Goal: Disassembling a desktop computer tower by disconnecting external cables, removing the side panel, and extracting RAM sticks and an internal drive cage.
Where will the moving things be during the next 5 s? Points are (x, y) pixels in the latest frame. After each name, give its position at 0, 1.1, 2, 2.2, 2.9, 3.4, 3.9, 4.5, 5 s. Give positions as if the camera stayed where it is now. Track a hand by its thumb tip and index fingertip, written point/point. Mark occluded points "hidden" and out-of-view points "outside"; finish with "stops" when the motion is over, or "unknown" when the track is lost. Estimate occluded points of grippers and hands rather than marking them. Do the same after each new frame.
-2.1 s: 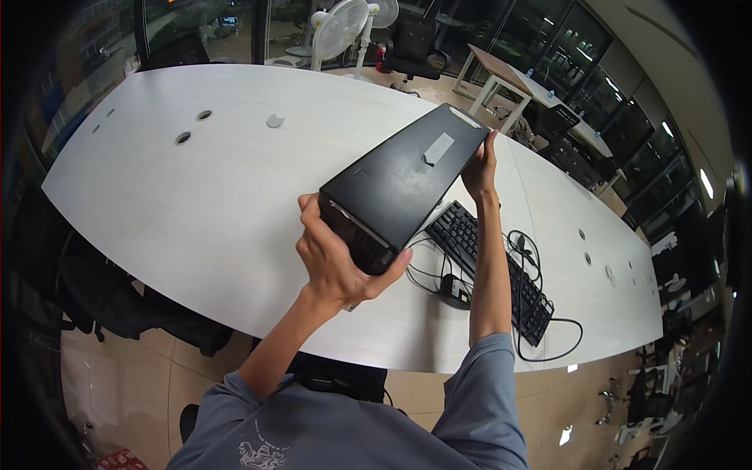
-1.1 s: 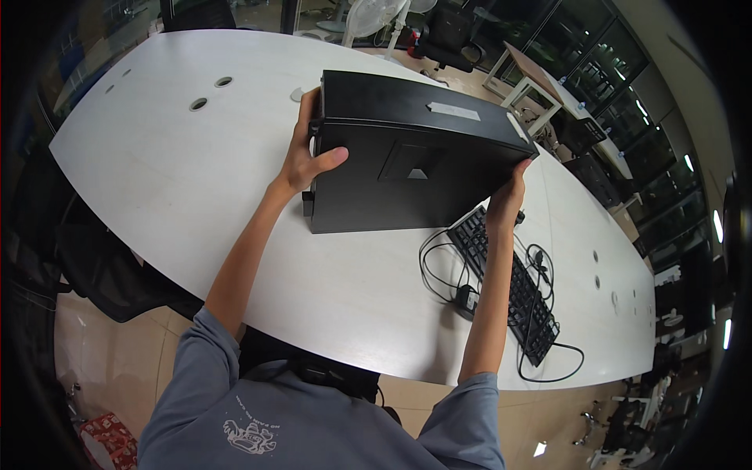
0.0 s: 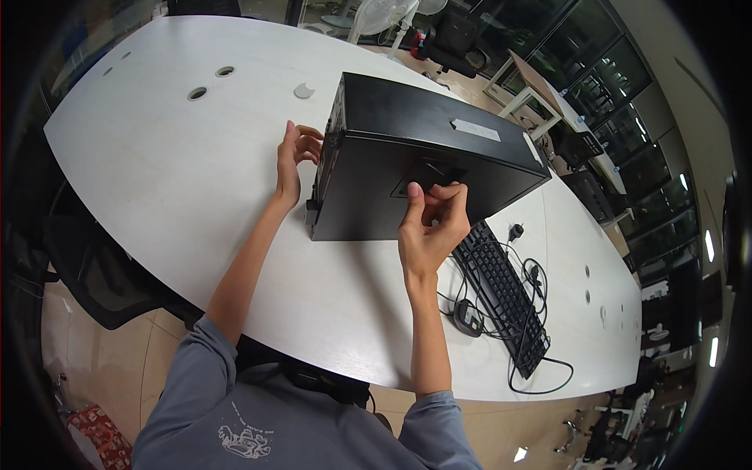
metal computer side panel: (411, 194) (418, 256) (393, 303) stops
left hand: (287, 122)/(318, 138) (290, 136)/(305, 154) (291, 136)/(306, 155) (292, 136)/(307, 155) (294, 137)/(308, 157) (245, 178)/(265, 188) (440, 179)/(430, 170) (447, 178)/(436, 184) (447, 181)/(436, 186)
right hand: (417, 182)/(430, 197) (423, 261)/(433, 272) (386, 374)/(390, 367) (378, 380)/(387, 370) (489, 368)/(492, 361) (526, 234)/(537, 213) (514, 205)/(510, 184) (503, 197)/(507, 190) (504, 197)/(506, 196)

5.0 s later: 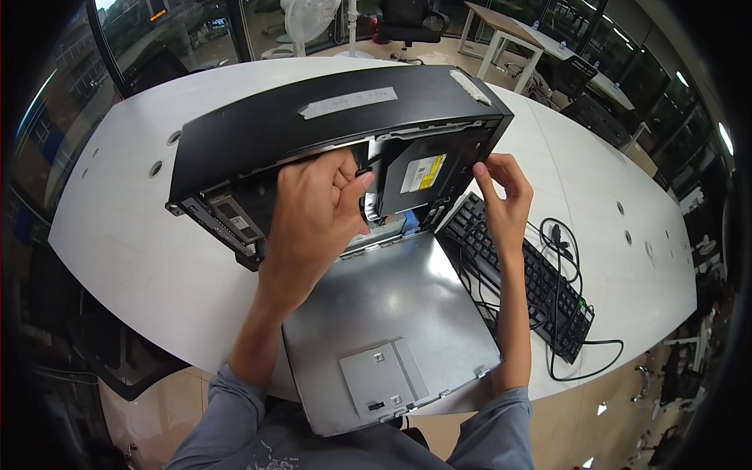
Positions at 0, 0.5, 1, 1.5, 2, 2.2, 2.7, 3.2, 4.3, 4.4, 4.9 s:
black optical drive with yellow label: (419, 173) (414, 177) (406, 179) (410, 179) (412, 182) (423, 188) (502, 234) (524, 265) (510, 266) stops
left hand: (371, 179)/(357, 191) (354, 180)/(341, 188) (346, 183)/(334, 183) (354, 179)/(344, 171) (357, 183)/(350, 175) (361, 192)/(353, 185) (378, 236)/(379, 199) (374, 200)/(351, 178) (377, 179)/(355, 174) stops
right hand: (474, 164)/(479, 160) (475, 165)/(483, 155) (479, 167)/(496, 156) (466, 172)/(478, 156) (479, 165)/(494, 140) (483, 168)/(500, 132) (545, 227)/(561, 201) (544, 237)/(548, 229) (420, 198)/(400, 229) (420, 195)/(400, 229) (421, 206)/(403, 229)

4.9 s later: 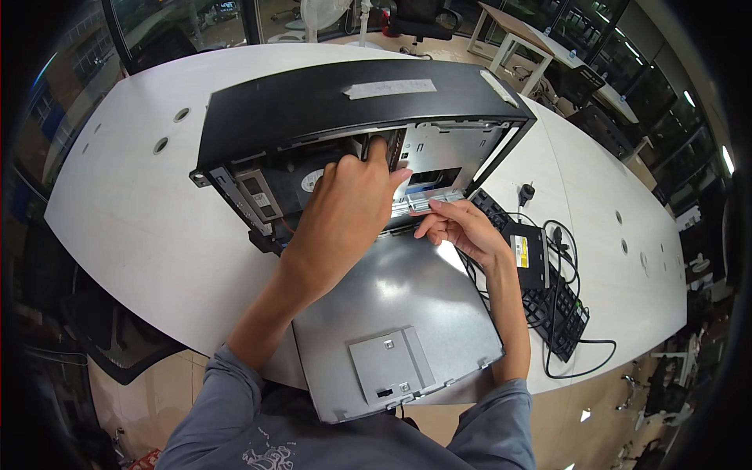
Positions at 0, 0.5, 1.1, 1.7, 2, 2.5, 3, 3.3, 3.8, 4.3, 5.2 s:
silver metal drive cage: (437, 167) (436, 168) (444, 171) (436, 183) (460, 195) (574, 233) (538, 256) (532, 258) stops
left hand: (400, 170)/(375, 162) (408, 172)/(378, 148) (414, 161)/(386, 141) (410, 179)/(379, 175) (426, 221)/(398, 218) (436, 231)/(415, 228) (428, 222)/(403, 217) (436, 226)/(409, 216) (431, 279)/(421, 255) (430, 267)/(419, 226) (439, 255)/(422, 220)
right hand: (434, 197)/(416, 218) (437, 197)/(423, 210) (441, 204)/(435, 218) (456, 237)/(456, 223) (520, 219)/(514, 227) (599, 235)/(591, 253) (564, 237)/(561, 253) (576, 237)/(575, 243) (462, 208)/(452, 194) (428, 214)/(419, 185) (419, 216)/(416, 186)

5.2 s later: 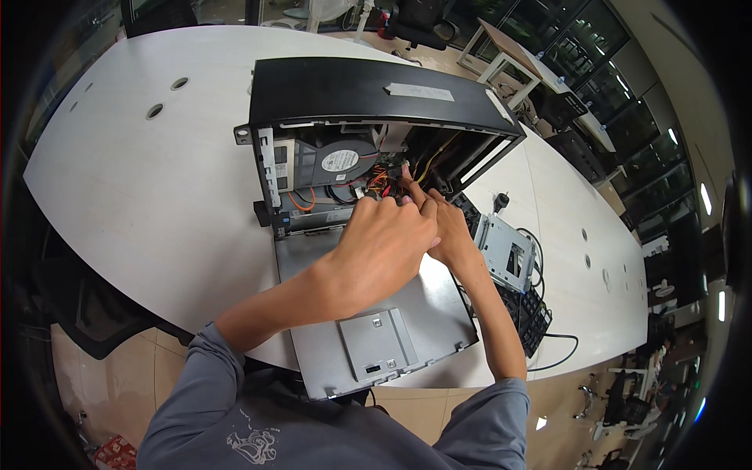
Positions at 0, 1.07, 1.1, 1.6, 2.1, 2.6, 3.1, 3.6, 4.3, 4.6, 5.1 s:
RAM stick: hidden hidden hidden hidden hidden hidden hidden (480, 201) (510, 254) (503, 248) (505, 248)
left hand: (432, 242)/(418, 211) (438, 242)/(417, 222) (438, 237)/(417, 218) (428, 195)/(433, 159) (425, 188)/(428, 147) (430, 207)/(428, 167) (435, 252)/(428, 215) (438, 265)/(429, 225) (425, 190)/(420, 180) (399, 205)/(380, 196) (164, 119)/(173, 132)
right hand: (408, 210)/(407, 182) (473, 140)/(501, 114) (472, 134)/(496, 106) (481, 117)/(473, 97) (478, 112)/(474, 99) (475, 149)/(485, 151) (425, 152)/(433, 160) (482, 206)/(486, 209) (524, 256)/(529, 249) (529, 260)/(535, 252) (501, 276)/(508, 254)

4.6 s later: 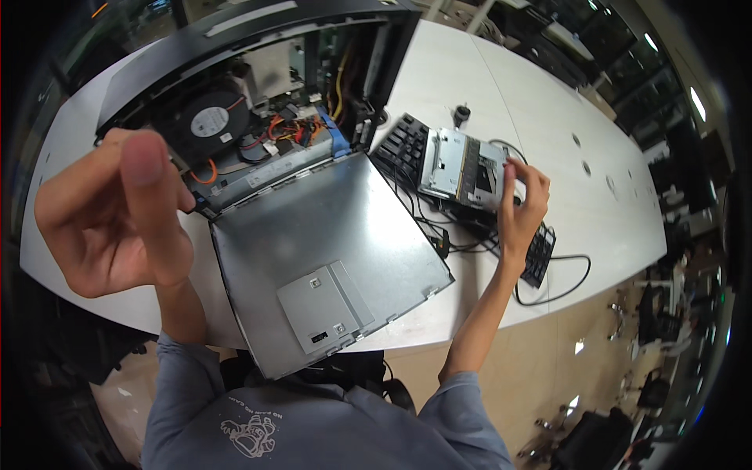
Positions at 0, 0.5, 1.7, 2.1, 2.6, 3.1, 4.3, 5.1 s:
RAM stick: (470, 168) (473, 168) (320, 107) (342, 116) (554, 111) (500, 144) (476, 149) (466, 156)
left hand: (156, 137)/(117, 140) (86, 151)/(97, 159) (192, 148)/(194, 161) (179, 145)/(186, 157) (184, 141)/(195, 122) (190, 152)/(202, 135) (178, 155)/(197, 141) (178, 156)/(195, 146)
right hand: (506, 177)/(511, 166) (477, 201)/(479, 174) (367, 118)/(389, 122) (388, 122)/(404, 126) (568, 131)/(563, 119) (529, 165)/(531, 164) (496, 162)/(498, 157) (490, 169)/(492, 159)

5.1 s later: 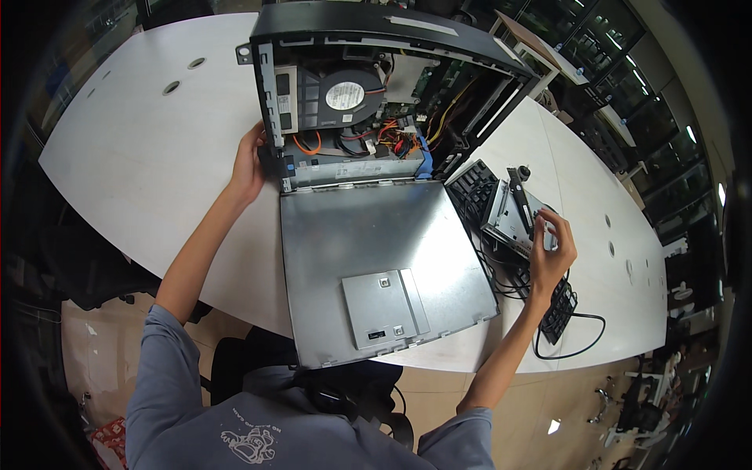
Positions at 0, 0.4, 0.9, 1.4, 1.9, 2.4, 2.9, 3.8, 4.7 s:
RAM stick: (522, 202) (519, 199) (516, 197) (515, 203) (517, 209) (522, 211) (524, 195) (479, 189) (477, 192)
left hand: (254, 123)/(270, 121) (249, 124)/(268, 121) (248, 124)/(266, 120) (249, 124)/(266, 120) (248, 124)/(266, 120) (249, 124)/(266, 120) (249, 124)/(265, 120) (245, 125)/(261, 119) (244, 125)/(250, 118)
right hand: (540, 218)/(543, 209) (522, 217)/(534, 204) (529, 214)/(541, 206) (514, 218)/(528, 204) (520, 216)/(540, 199) (522, 221)/(541, 207) (534, 214)/(551, 203) (487, 208)/(488, 198) (482, 196)/(471, 189)

